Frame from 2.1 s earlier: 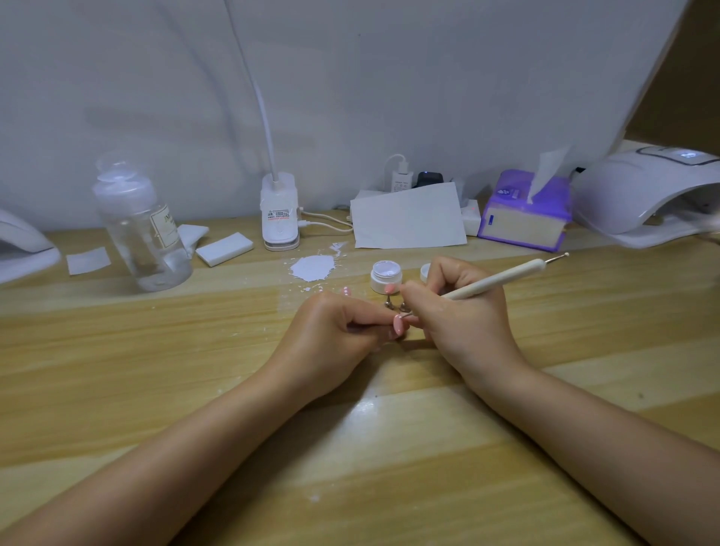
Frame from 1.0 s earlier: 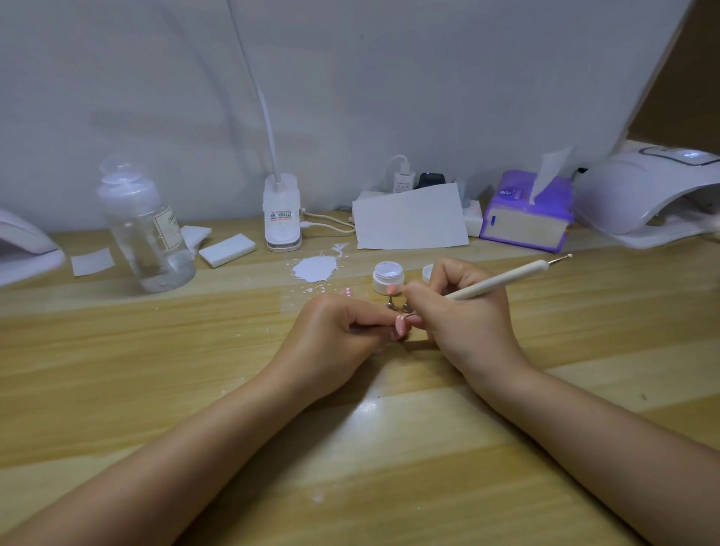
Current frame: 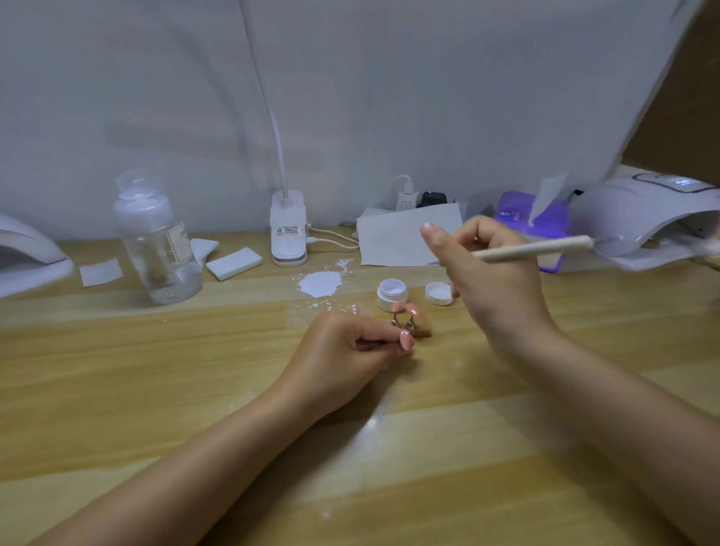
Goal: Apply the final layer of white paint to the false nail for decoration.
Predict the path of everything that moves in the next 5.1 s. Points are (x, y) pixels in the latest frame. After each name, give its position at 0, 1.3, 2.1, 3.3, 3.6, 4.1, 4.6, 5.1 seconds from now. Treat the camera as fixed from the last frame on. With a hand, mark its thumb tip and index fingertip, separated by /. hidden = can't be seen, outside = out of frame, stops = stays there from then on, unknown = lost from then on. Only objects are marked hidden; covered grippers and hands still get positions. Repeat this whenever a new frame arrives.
white dotting tool: (523, 250) (512, 281) (489, 307) stops
right hand: (421, 221)/(456, 255) (436, 235)/(448, 273) (401, 305)/(440, 328) stops

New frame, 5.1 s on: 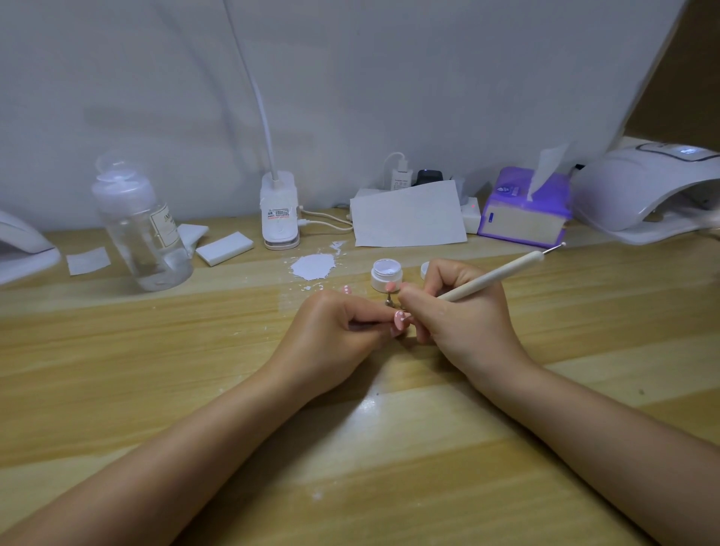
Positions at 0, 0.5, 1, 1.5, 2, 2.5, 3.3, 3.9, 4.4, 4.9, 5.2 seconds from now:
white dotting tool: (484, 280) (484, 280) (484, 281) (483, 281) (484, 280) (483, 280) (497, 289) (486, 285) stops
right hand: (390, 285)/(431, 309) (391, 287)/(430, 309) (390, 287)/(432, 308) (390, 289)/(431, 310) (391, 286)/(431, 309) (392, 287)/(432, 309) (397, 281)/(433, 273) (393, 281)/(437, 302) stops

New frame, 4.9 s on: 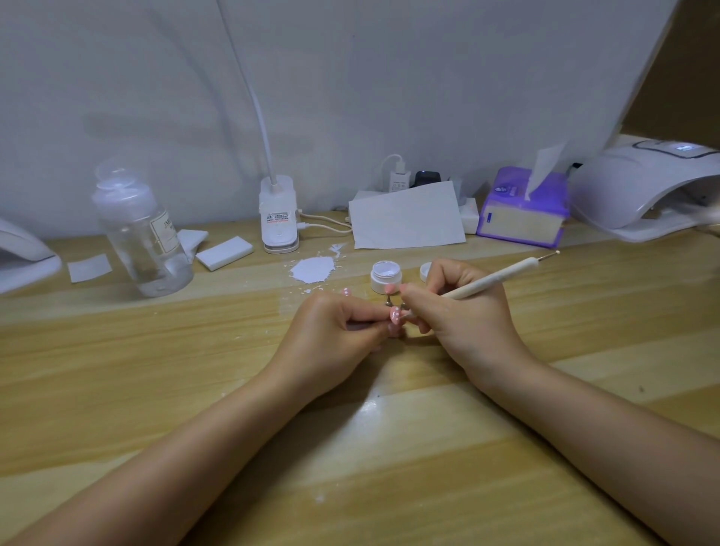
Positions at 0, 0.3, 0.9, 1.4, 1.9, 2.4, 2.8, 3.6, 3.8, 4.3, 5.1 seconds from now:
white dotting tool: (480, 285) (481, 285) (432, 207) (404, 222) (488, 260) (484, 283) stops
right hand: (393, 286)/(433, 301) (394, 287)/(433, 304) (376, 226)/(408, 238) (377, 249)/(397, 251) (407, 231)/(430, 270) (389, 289)/(432, 304) (387, 294)/(428, 311) stops

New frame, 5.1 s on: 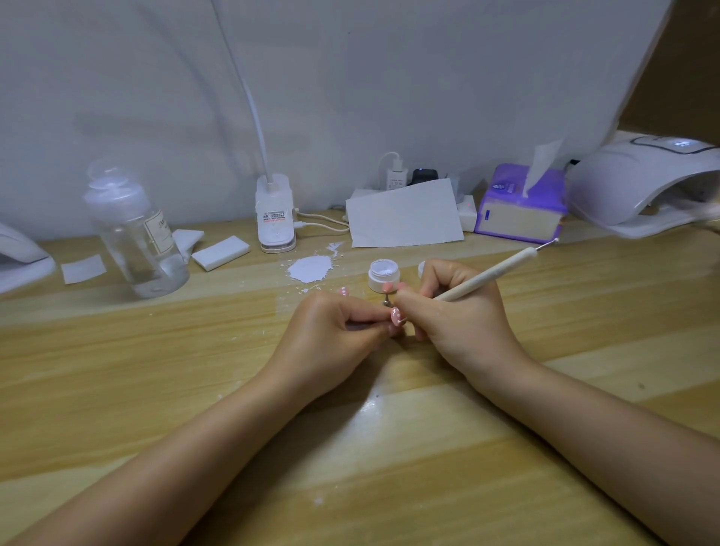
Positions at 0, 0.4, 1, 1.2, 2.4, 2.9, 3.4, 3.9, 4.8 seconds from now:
right hand: (388, 294)/(426, 311) (387, 294)/(424, 311) (387, 294)/(427, 312) (387, 294)/(427, 312) (387, 294)/(426, 313) (388, 293)/(427, 311) (387, 294)/(427, 313) (386, 286)/(429, 303) (389, 282)/(427, 297)

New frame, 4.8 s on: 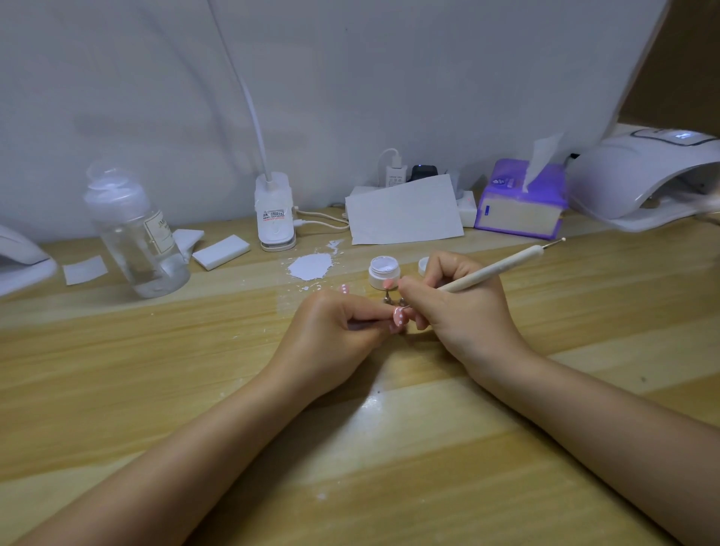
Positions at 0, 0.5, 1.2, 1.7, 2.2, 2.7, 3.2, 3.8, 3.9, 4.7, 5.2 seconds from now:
white dotting tool: (484, 274) (485, 274) (516, 271) (511, 270) (509, 269) (510, 272) (491, 272) (500, 270) (518, 270) (434, 197) (399, 214)
pink false nail on metal stand: (398, 316) (399, 318) (404, 305) (363, 263) (367, 289) stops
pink false nail on metal stand: (388, 285) (388, 285) (388, 285) (388, 285) (388, 285) (388, 285) (395, 284) (406, 284) (410, 308) (414, 313) (413, 317)
left hand: (394, 323)/(413, 310) (396, 322)/(412, 311) (397, 299)/(411, 287) (372, 263)/(374, 270) (376, 297)/(374, 297) (391, 301)/(390, 279) (401, 291)/(396, 283) (407, 284)/(414, 293) (404, 306)/(414, 308) (409, 318)/(425, 313) (409, 323)/(417, 326)
right hand: (389, 279)/(427, 293) (390, 279)/(428, 295) (427, 258)/(462, 279) (422, 259)/(455, 277) (420, 260)/(454, 279) (421, 252)/(452, 279) (412, 259)/(438, 292) (421, 258)/(440, 284) (433, 250)/(451, 273) (372, 197)/(402, 226) (369, 233)/(387, 243)

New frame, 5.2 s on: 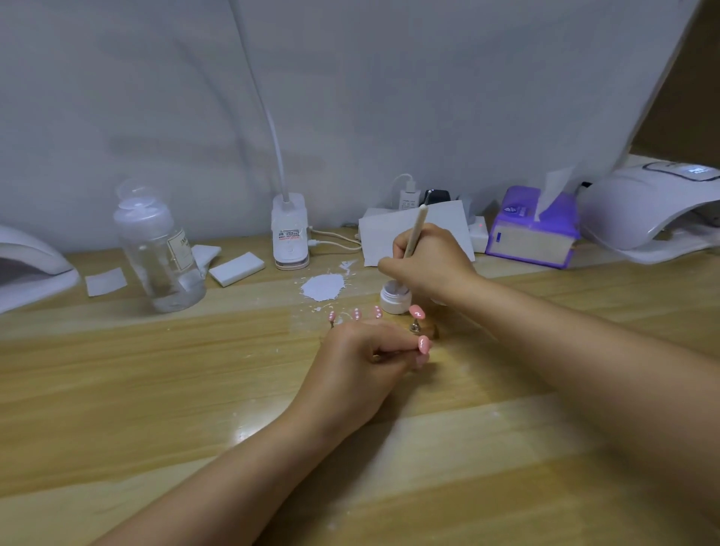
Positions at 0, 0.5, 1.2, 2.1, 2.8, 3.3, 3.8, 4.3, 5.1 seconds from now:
white dotting tool: (413, 241) (509, 271) (515, 309) (512, 309) (511, 308) (511, 309) (512, 308) (517, 308) (510, 307)
right hand: (383, 258)/(400, 269) (431, 229)/(441, 270) (422, 307)/(463, 331) (419, 307)/(460, 330) (418, 303)/(460, 329) (416, 305)/(461, 328) (417, 304)/(460, 327) (425, 306)/(464, 328) (419, 305)/(462, 330)

